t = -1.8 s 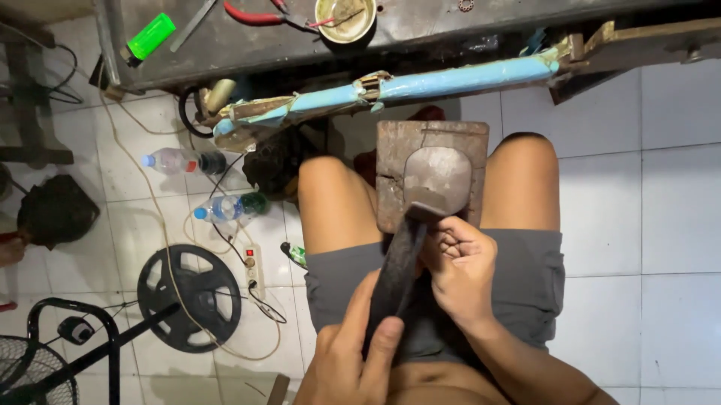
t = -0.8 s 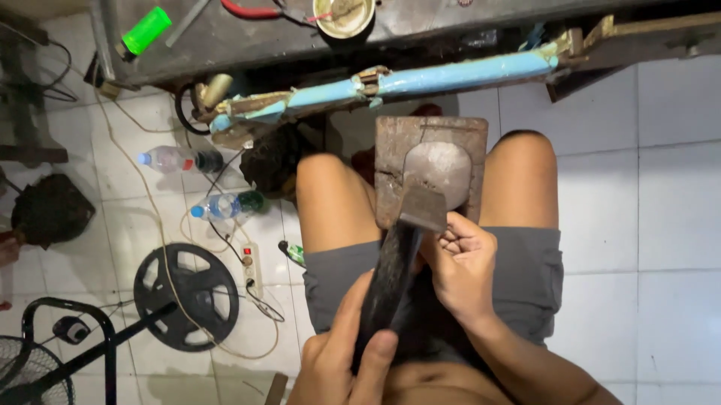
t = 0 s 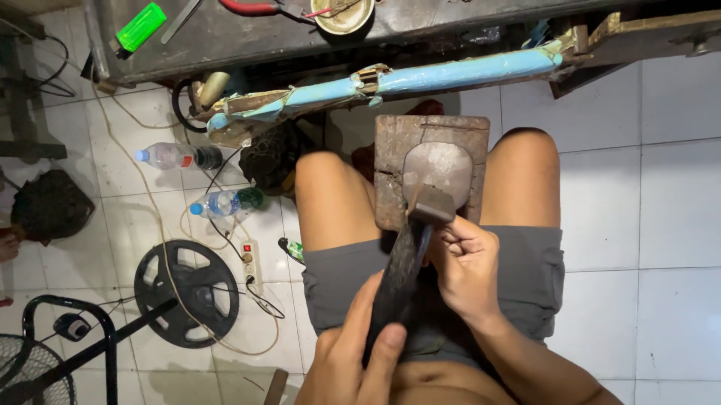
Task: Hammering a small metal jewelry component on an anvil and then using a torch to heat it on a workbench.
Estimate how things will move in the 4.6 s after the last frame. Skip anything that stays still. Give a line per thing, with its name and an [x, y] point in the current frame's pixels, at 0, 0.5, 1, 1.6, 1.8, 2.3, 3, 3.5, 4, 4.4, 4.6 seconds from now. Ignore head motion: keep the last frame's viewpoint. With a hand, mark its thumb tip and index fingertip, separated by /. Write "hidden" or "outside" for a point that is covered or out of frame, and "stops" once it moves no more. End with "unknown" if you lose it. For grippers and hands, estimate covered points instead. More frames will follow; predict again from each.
hammer with black handle: [408, 256] [406, 253] [417, 290] [402, 253] [410, 263] [407, 259] [417, 276] [408, 261] [409, 262] [403, 259] [406, 257]
left hand: [395, 322]/[393, 265] [393, 324]/[390, 264] [393, 378]/[382, 298] [392, 323]/[385, 265] [395, 324]/[383, 264] [397, 326]/[383, 263] [402, 340]/[388, 268] [397, 332]/[382, 267] [399, 334]/[388, 267] [391, 327]/[383, 265] [394, 328]/[384, 264]
right hand: [427, 228]/[414, 228] [428, 229]/[426, 249] [428, 230]/[452, 254] [417, 228]/[437, 254] [418, 232]/[438, 257] [420, 230]/[428, 246] [426, 230]/[424, 231] [425, 225]/[427, 244] [425, 229]/[423, 235] [431, 228]/[435, 250] [428, 227]/[435, 244]

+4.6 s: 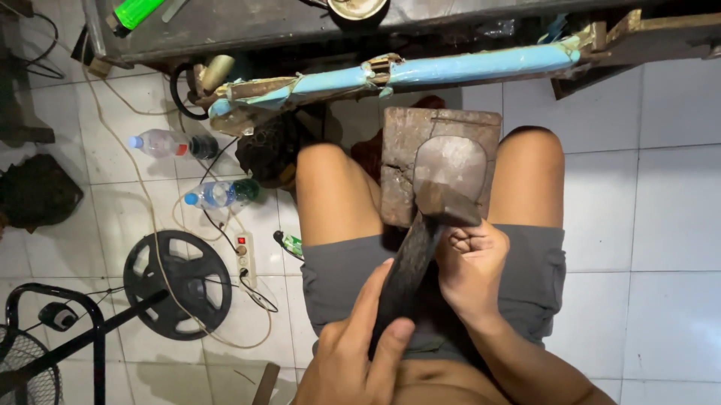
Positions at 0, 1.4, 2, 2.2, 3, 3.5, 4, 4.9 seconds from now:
hammer with black handle: [416, 253] [369, 255] [361, 242] stops
short copper rod: hidden [450, 200] [451, 200] [452, 197] [462, 204] [461, 205] [462, 199] [465, 197]
left hand: [404, 325]/[392, 261] [369, 273]/[362, 265] [356, 251]/[336, 254] [354, 249]/[339, 249] stops
right hand: [436, 224]/[442, 242] [465, 212]/[488, 220] [435, 221]/[464, 215] [443, 214]/[461, 216] [462, 222]/[477, 227] [459, 224]/[485, 224] [463, 219]/[483, 213] [469, 213]/[481, 211]

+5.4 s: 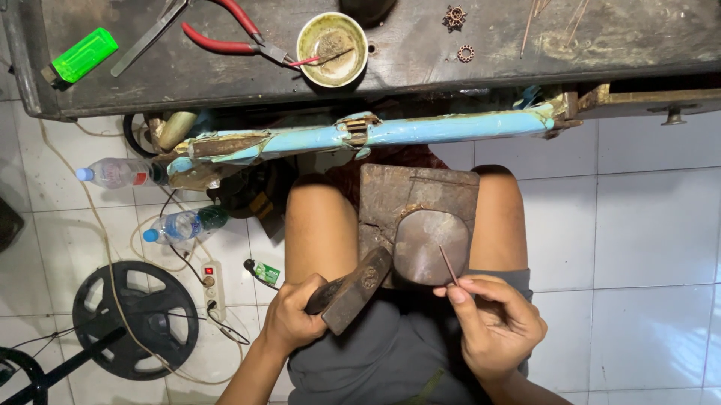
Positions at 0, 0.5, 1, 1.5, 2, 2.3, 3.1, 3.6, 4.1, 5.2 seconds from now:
hammer with black handle: [340, 295] [340, 295] [341, 294] [341, 293] [338, 298] [349, 356] [408, 343] [397, 332] [389, 369] [399, 383]
short copper rod: [448, 266] [450, 263] [450, 263] [449, 262] [434, 280] [423, 292] hidden hidden hidden hidden
left hand: [333, 301]/[317, 307] [333, 301]/[317, 306] [333, 300]/[318, 304] [334, 301]/[319, 303] [338, 328]/[337, 295] outside/[331, 346] outside/[372, 355] outside/[369, 353] outside/[363, 374] outside/[371, 384]
right hand: [454, 288]/[462, 286] [462, 291]/[470, 284] [444, 290]/[472, 281] [444, 283]/[468, 270] [451, 324]/[443, 315] [414, 309]/[406, 288] [418, 305]/[431, 323] [417, 301]/[411, 311] [418, 301]/[409, 292] [415, 303]/[414, 294]

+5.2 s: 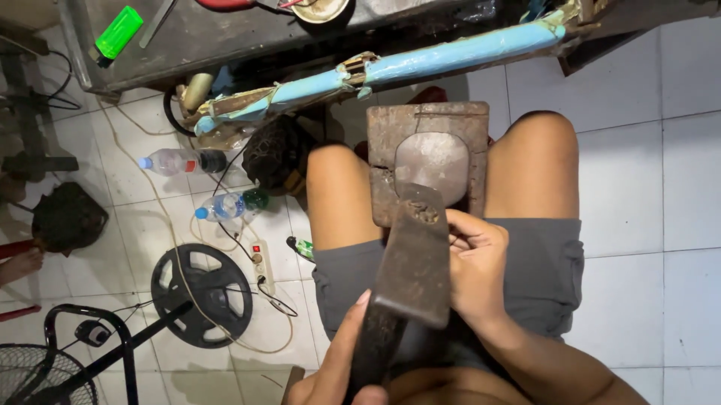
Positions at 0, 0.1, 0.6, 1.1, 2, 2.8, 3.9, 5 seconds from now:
hammer with black handle: [397, 298] [403, 295] [418, 264] [419, 252] [391, 245] [419, 251] [428, 262] [386, 270]
left hand: [380, 377]/[372, 302] [379, 371]/[373, 300] [378, 347]/[381, 277] [374, 328]/[380, 264] [354, 300]/[366, 261] [383, 332]/[388, 263] [382, 346]/[386, 275] [350, 347]/[354, 287]

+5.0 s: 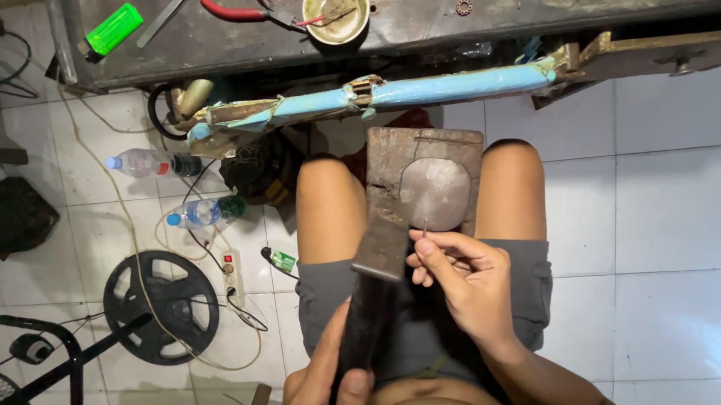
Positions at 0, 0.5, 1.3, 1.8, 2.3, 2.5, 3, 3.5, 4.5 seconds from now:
hammer with black handle: [374, 287] [407, 272] [382, 223] [388, 181] stops
short copper rod: [425, 227] [426, 232] [427, 239] [423, 256] [436, 255] [447, 213] [446, 158] [452, 153] hidden
left hand: [353, 369]/[353, 307] [388, 354]/[386, 288] [387, 250]/[402, 255] [359, 270]/[358, 252] [397, 259]/[402, 257] [410, 216]/[413, 223] [413, 163]/[414, 150] [420, 156]/[421, 146] [257, 104]/[262, 108]
right hand: [423, 244]/[414, 236] [431, 243]/[420, 263] [466, 233]/[422, 239] [432, 266]/[439, 240] [472, 263]/[448, 247] [456, 218]/[451, 203] [459, 171]/[458, 155] [468, 167]/[466, 151] [388, 196]/[387, 163]

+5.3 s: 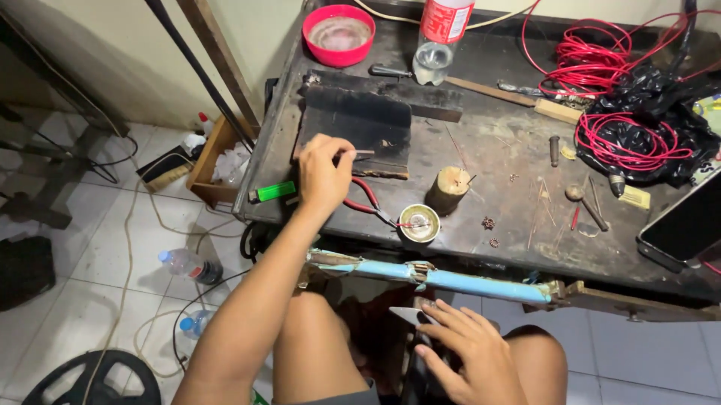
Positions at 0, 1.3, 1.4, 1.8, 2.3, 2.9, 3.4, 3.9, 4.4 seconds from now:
short copper rod: [360, 152] [319, 41] [311, 61] [297, 132] [298, 108] [326, 119] [372, 139] [377, 148] [377, 148]
long black block: [385, 96] [391, 73] [392, 87] [375, 137] [388, 123] [377, 146] stops
left hand: [348, 152]/[352, 150] [304, 50]/[308, 51] [295, 71]/[296, 71] [286, 138]/[285, 134] [280, 117]/[282, 117] [316, 125]/[316, 124] [361, 143]/[357, 131] [248, 154]/[256, 169] [232, 222]/[235, 223]
right hand: [420, 347]/[419, 329] [463, 101]/[472, 91] [468, 115]/[477, 99] [455, 158]/[461, 131] [479, 127]/[496, 108] [456, 130]/[463, 134] [463, 280]/[458, 269] [405, 340]/[405, 319] [391, 321]/[379, 301]

